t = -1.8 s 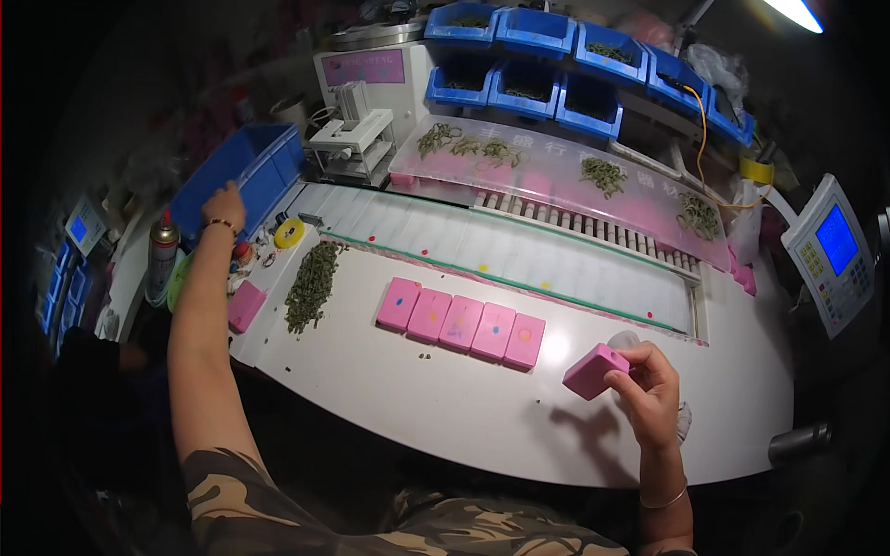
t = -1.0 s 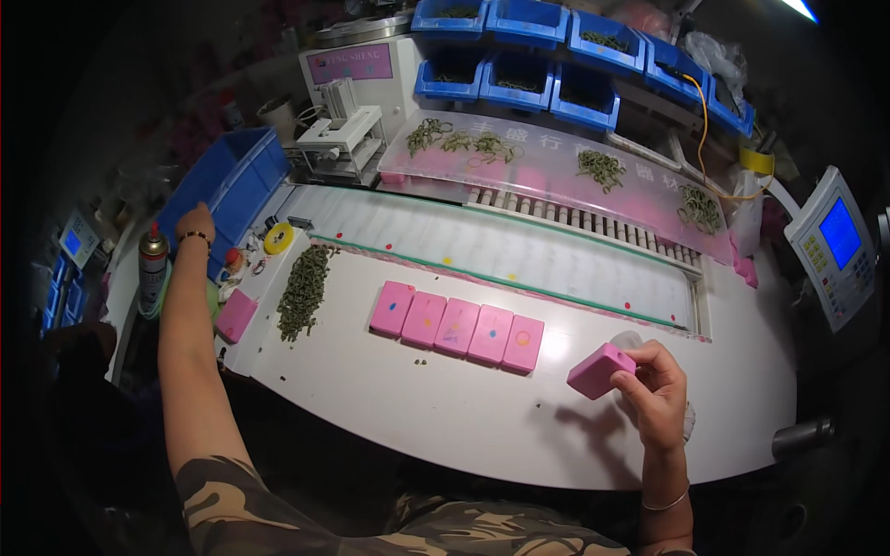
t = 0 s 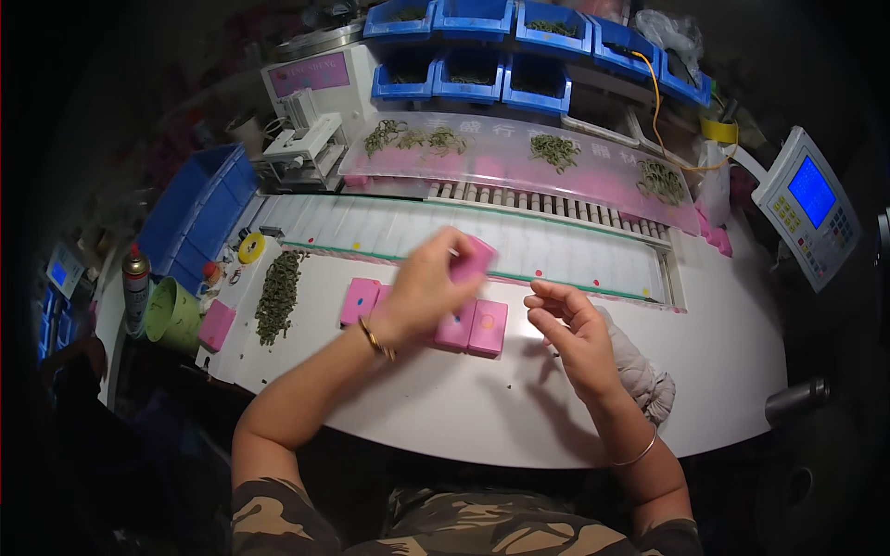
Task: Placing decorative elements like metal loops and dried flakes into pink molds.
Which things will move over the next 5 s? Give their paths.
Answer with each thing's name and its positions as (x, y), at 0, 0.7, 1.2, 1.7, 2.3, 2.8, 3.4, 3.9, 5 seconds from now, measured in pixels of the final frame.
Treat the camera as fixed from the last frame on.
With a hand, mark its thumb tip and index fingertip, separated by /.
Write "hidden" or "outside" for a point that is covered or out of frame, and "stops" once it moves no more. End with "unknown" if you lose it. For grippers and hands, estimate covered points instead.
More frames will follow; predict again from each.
pink rubber mold: (470, 260) (368, 213) (379, 232) (372, 209) (325, 163) stops
pink rubber mold with yellow mark: (487, 328) (517, 336) (523, 369) (523, 370) (525, 355) (519, 340) (549, 347) (510, 385) (507, 359)
left hand: (478, 278)/(462, 256) (370, 210)/(354, 210) (372, 219)/(362, 222) (379, 214)/(370, 206) (521, 371)/(539, 337) (517, 378)/(524, 303) (538, 352)/(524, 325) (521, 313)/(504, 336) (515, 327)/(516, 322)
right hand: (530, 316)/(534, 288) (514, 359)/(522, 300) (521, 396)/(525, 340) (521, 398)/(526, 340) (522, 392)/(550, 316) (539, 357)/(547, 309) (565, 344)/(558, 306) (524, 363)/(536, 337) (525, 368)/(533, 365)

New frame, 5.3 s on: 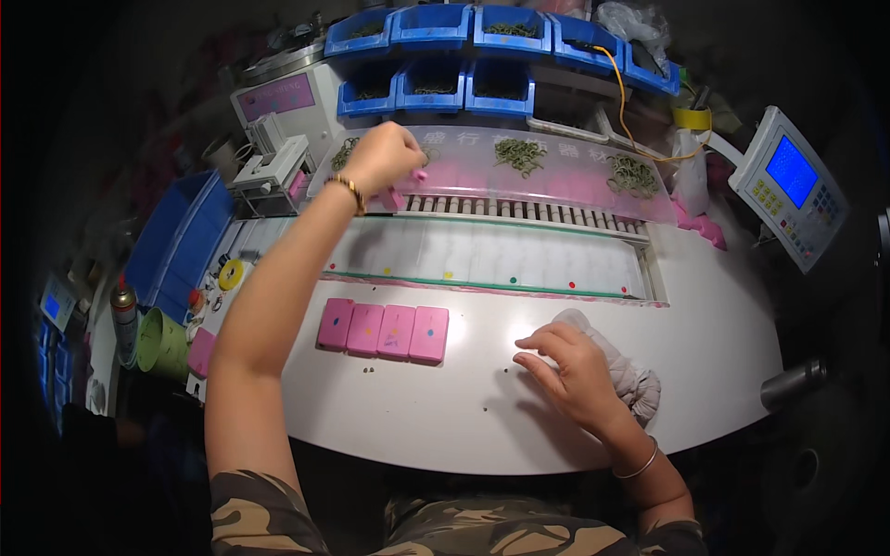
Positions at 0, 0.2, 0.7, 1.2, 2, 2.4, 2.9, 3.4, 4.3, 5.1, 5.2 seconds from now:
pink rubber mold with yellow mark: (403, 188) (386, 155) (456, 311) (484, 386) (485, 388) (430, 352) (428, 340) (336, 235) (264, 235) stops
pink rubber mold with blue dot: (428, 334) (428, 334) (428, 334) (428, 334) (428, 334) (428, 334) (428, 334) (428, 334) (489, 358) (526, 350) (519, 356)
gray cloth powder bag: (617, 367) (599, 352) (587, 347) (575, 351) (625, 383) stops
left hand: (420, 157)/(414, 164) (405, 129)/(396, 137) (449, 254)/(463, 266) (511, 300)/(512, 305) (556, 386)/(541, 367) (504, 365)/(470, 333) (487, 364)/(458, 332) (336, 225)/(331, 223) (485, 363)/(504, 335) (529, 410)/(508, 347) (506, 380)/(497, 338)
right hand: (521, 360)/(527, 348) (566, 342)/(573, 317) (584, 362)/(558, 318) (569, 371)/(540, 335) (550, 402)/(557, 375) (506, 359)/(511, 335) (478, 350)/(489, 331) (442, 368)/(443, 308) (488, 398)/(508, 317) (552, 335)/(540, 311) (538, 347)/(528, 318)

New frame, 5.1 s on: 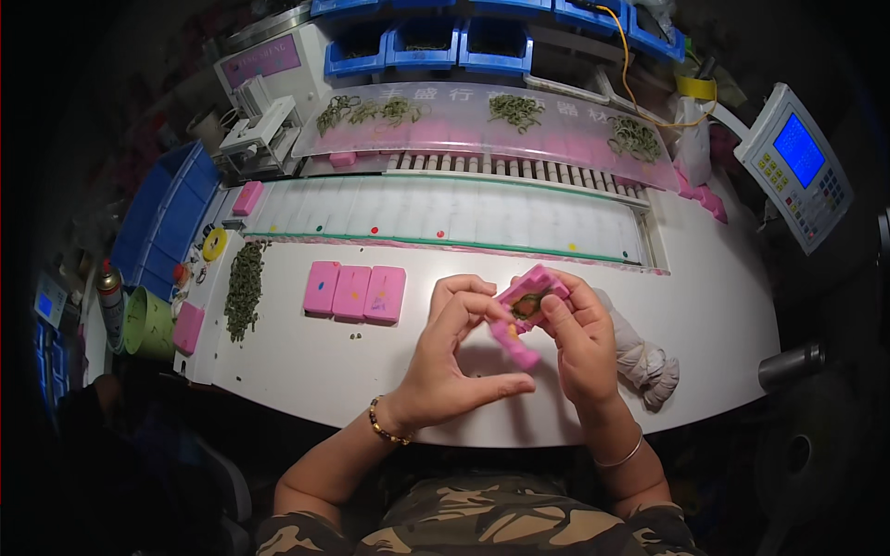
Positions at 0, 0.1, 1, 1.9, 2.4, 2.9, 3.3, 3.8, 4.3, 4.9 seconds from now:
pink rubber mold with blue dot: (523, 313) (515, 320) (453, 324) (493, 351) (478, 368) (449, 319) (483, 335) (483, 326) (480, 349) (520, 358)
gray cloth powder bag: (636, 354) (636, 354) (636, 354) (636, 354) (636, 354) (619, 338) (623, 293) (543, 376) (622, 350) (622, 350)
green wax ring: (527, 303) (519, 317) (504, 316) (515, 319) hidden hidden hidden hidden hidden hidden
left hand: (526, 378)/(504, 310) (502, 345)/(491, 299) (434, 255)/(458, 287) (491, 320)/(501, 312) (511, 329)/(513, 326) (450, 265)/(456, 280) (474, 272)/(498, 285) (479, 275)/(483, 265) (449, 275)/(474, 285) (512, 346)/(510, 327)
right hand: (550, 298)/(537, 271) (535, 310)/(525, 279) (516, 336)/(528, 326) (544, 319)/(544, 299) (604, 119)/(594, 112) (604, 358)/(598, 284) (618, 306)/(612, 244) (529, 385)/(487, 347) (536, 402)/(530, 348) (535, 376)/(528, 363)

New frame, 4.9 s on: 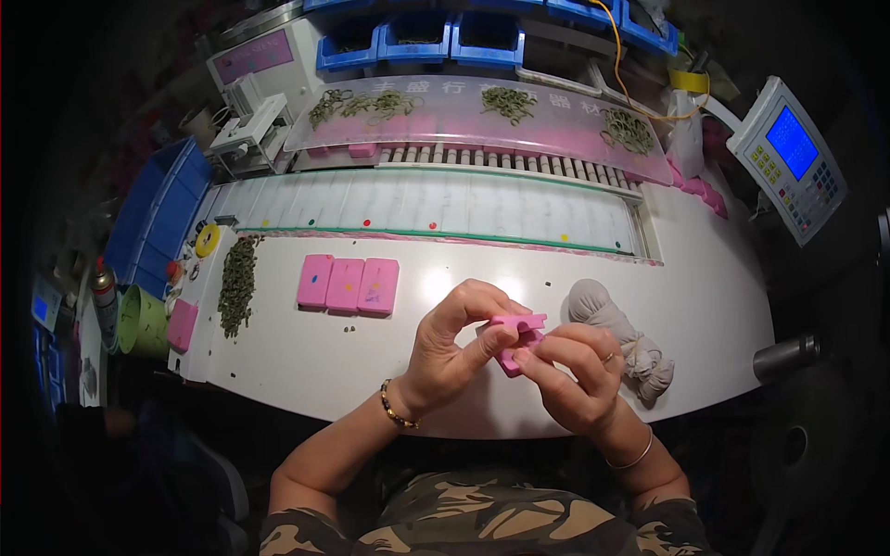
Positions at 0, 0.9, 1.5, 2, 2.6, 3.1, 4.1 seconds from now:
pink rubber mold with blue dot: (516, 341) (500, 326) (339, 202) (289, 190) stops
pink rubber mold with blue scribble: (378, 286) (378, 286) (378, 286) (429, 270) (455, 316) (431, 309) (441, 365)
green wax ring: hidden hidden hidden hidden (457, 314) (426, 289) (465, 295)
left hand: (507, 335)/(505, 316) (507, 347)/(508, 323) (365, 219)/(348, 206) (395, 212)/(401, 217) (467, 359)/(476, 275) (418, 248)/(427, 265) (449, 294)/(468, 303)
right hand: (531, 366)/(524, 352) (517, 356)/(532, 323) (426, 311)/(428, 245) (436, 306)/(439, 241) (477, 329)/(471, 292) (426, 386)/(424, 350) (496, 320)/(498, 318)

